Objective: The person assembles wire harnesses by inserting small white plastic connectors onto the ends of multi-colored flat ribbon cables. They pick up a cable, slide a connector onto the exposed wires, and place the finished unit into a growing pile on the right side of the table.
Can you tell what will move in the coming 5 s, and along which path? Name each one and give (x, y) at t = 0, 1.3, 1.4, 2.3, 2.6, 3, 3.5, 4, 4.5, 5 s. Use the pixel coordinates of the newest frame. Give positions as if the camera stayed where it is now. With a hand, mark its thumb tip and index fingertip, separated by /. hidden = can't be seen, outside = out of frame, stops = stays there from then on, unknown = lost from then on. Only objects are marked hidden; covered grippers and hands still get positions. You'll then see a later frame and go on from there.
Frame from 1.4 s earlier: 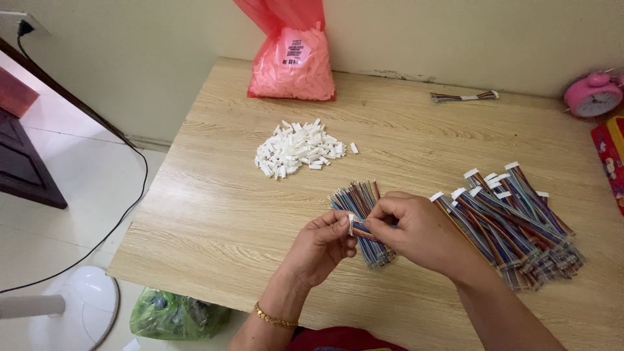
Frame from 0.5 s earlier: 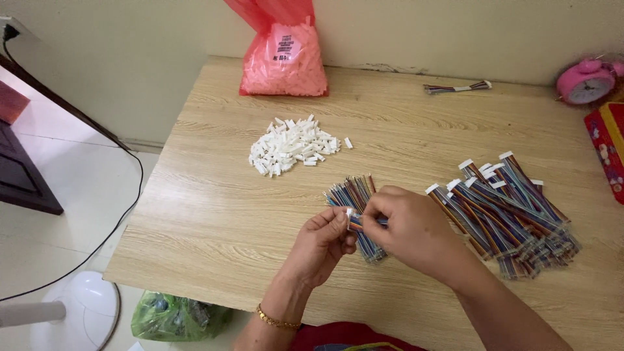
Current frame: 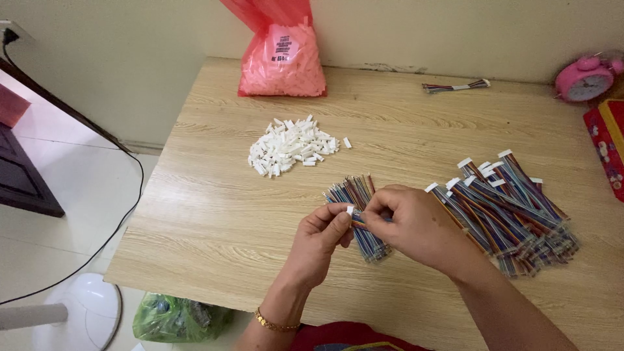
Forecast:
multi-colored ribbon cable with white connector: (365, 220) (368, 220) (368, 220) (371, 222) (371, 226) (374, 230) (484, 211) hidden hidden hidden
multi-colored ribbon cable: hidden hidden hidden hidden hidden hidden hidden (372, 223) (391, 200) (336, 208)
left hand: (346, 216)/(354, 212) (343, 212)/(350, 220) (341, 212)/(348, 220) (356, 224)/(362, 224) (356, 222)/(362, 221) (359, 226)/(365, 223) (316, 219)/(320, 210) (345, 246)/(348, 237) (349, 242)/(353, 233) (368, 208)/(383, 215)
right hand: (364, 218)/(376, 221) (369, 223)/(370, 212) (368, 223)/(372, 214) (366, 224)/(375, 223) (364, 228)/(372, 224) (370, 229)/(377, 231) (436, 210)/(448, 198) (372, 258)/(393, 240) (411, 211)/(414, 210) (378, 235)/(376, 215)

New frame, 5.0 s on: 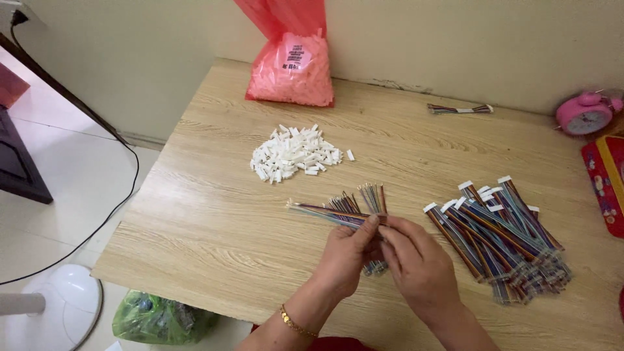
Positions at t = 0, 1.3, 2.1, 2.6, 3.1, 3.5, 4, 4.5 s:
multi-colored ribbon cable: (341, 214) (346, 202) (355, 199) (357, 202) (373, 213) (371, 204) (372, 219) (371, 218)
left hand: (373, 217)/(386, 225) (357, 213)/(365, 220) (374, 221)/(384, 229) (373, 218)/(379, 226) (334, 189)/(342, 193) (358, 201)/(364, 208) (362, 211)/(365, 216) (360, 214)/(363, 218)
right hand: (382, 245)/(382, 225) (386, 230)/(383, 235) (393, 232)/(391, 238) (395, 235)/(393, 240) (418, 236)/(412, 242) (368, 209)/(368, 191) (373, 227)/(367, 228) (375, 225)/(372, 230)

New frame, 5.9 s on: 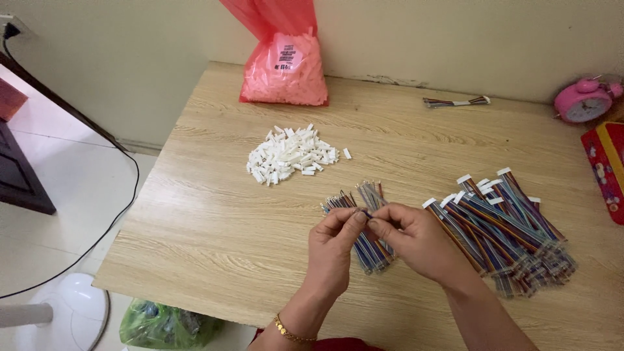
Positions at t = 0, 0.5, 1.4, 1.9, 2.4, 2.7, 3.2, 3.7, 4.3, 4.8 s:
left hand: (361, 217)/(365, 217) (359, 217)/(364, 220) (360, 216)/(365, 217) (361, 219)/(362, 220) (348, 214)/(359, 217) (338, 206)/(362, 214) (356, 213)/(366, 214) (358, 210)/(369, 216) (354, 215)/(361, 217) (349, 210)/(361, 215)

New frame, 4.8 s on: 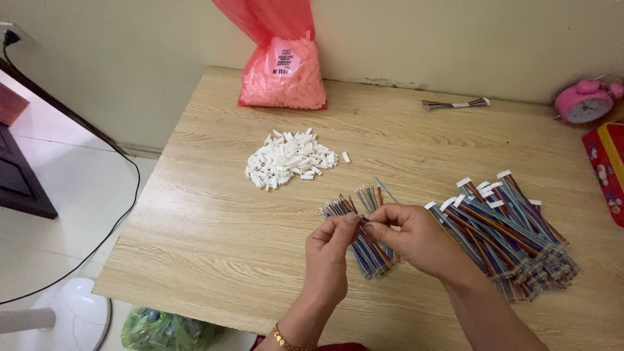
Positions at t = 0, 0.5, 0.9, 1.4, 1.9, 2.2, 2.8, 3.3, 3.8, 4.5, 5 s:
multi-colored ribbon cable: (372, 223) (372, 224) (371, 225) (377, 201) (381, 188) (378, 192) (368, 205) (367, 209) (366, 209) (371, 199) (395, 173)
left hand: (346, 217)/(359, 222) (351, 220)/(361, 224) (352, 223)/(358, 224) (357, 199)/(362, 200) (362, 184)/(367, 185) (354, 188)/(366, 190) (354, 204)/(358, 203) (351, 208)/(354, 210) (345, 205)/(352, 204) (355, 195)/(361, 194) (364, 149)/(364, 137)
right hand: (370, 227)/(366, 231) (370, 227)/(365, 233) (365, 227)/(361, 231) (369, 206)/(367, 205) (372, 192)/(373, 189) (371, 196)/(369, 202) (365, 210)/(361, 213) (362, 214)/(357, 216) (359, 212)/(356, 215) (366, 206)/(361, 213) (382, 171)/(379, 181)

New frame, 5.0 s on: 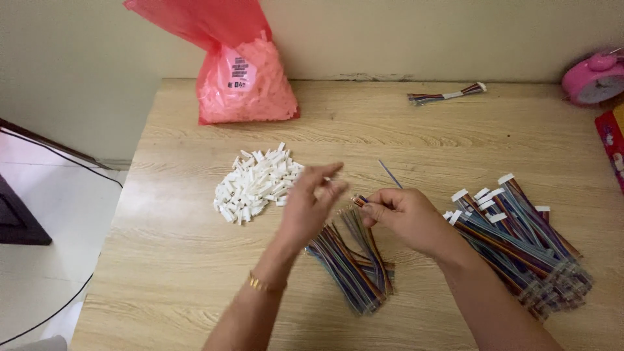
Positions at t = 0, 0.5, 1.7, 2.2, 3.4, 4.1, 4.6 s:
multi-colored ribbon cable: (382, 208) (395, 217) (350, 317) (353, 326) (355, 331) (356, 328) (358, 324)
small white plastic connector: hidden hidden (309, 295) (316, 301) (317, 302) (316, 305) (321, 302)
left hand: (343, 184)/(343, 168) (320, 180)/(320, 183) (297, 299)/(305, 279) (304, 308)/(317, 287) (310, 311)/(316, 292) (308, 314)/(316, 293) (314, 314)/(320, 293)
right hand: (366, 207)/(365, 217) (380, 218)/(378, 229) (334, 326)/(339, 331) (328, 333)/(343, 335) (329, 347)/(341, 337) (332, 343)/(341, 336) (333, 339)/(349, 343)

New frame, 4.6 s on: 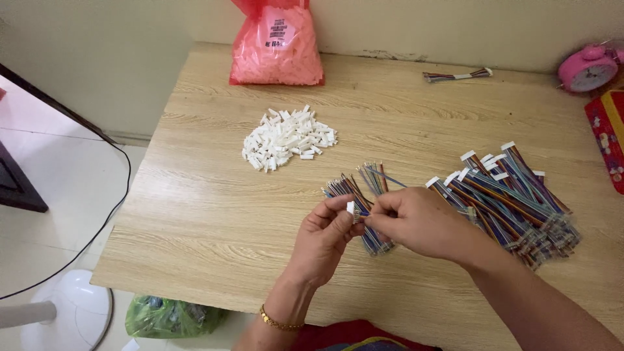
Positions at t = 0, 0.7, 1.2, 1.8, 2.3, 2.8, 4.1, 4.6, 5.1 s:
left hand: (346, 214)/(350, 200) (355, 214)/(358, 198) (356, 220)/(359, 204) stops
right hand: (366, 221)/(377, 229) (371, 222)/(381, 223) (372, 226)/(379, 227) (375, 226)/(380, 233) (372, 225)/(377, 231) (371, 223)/(380, 225) (369, 225)/(375, 226) (367, 224)/(377, 231) (372, 233)/(382, 235)

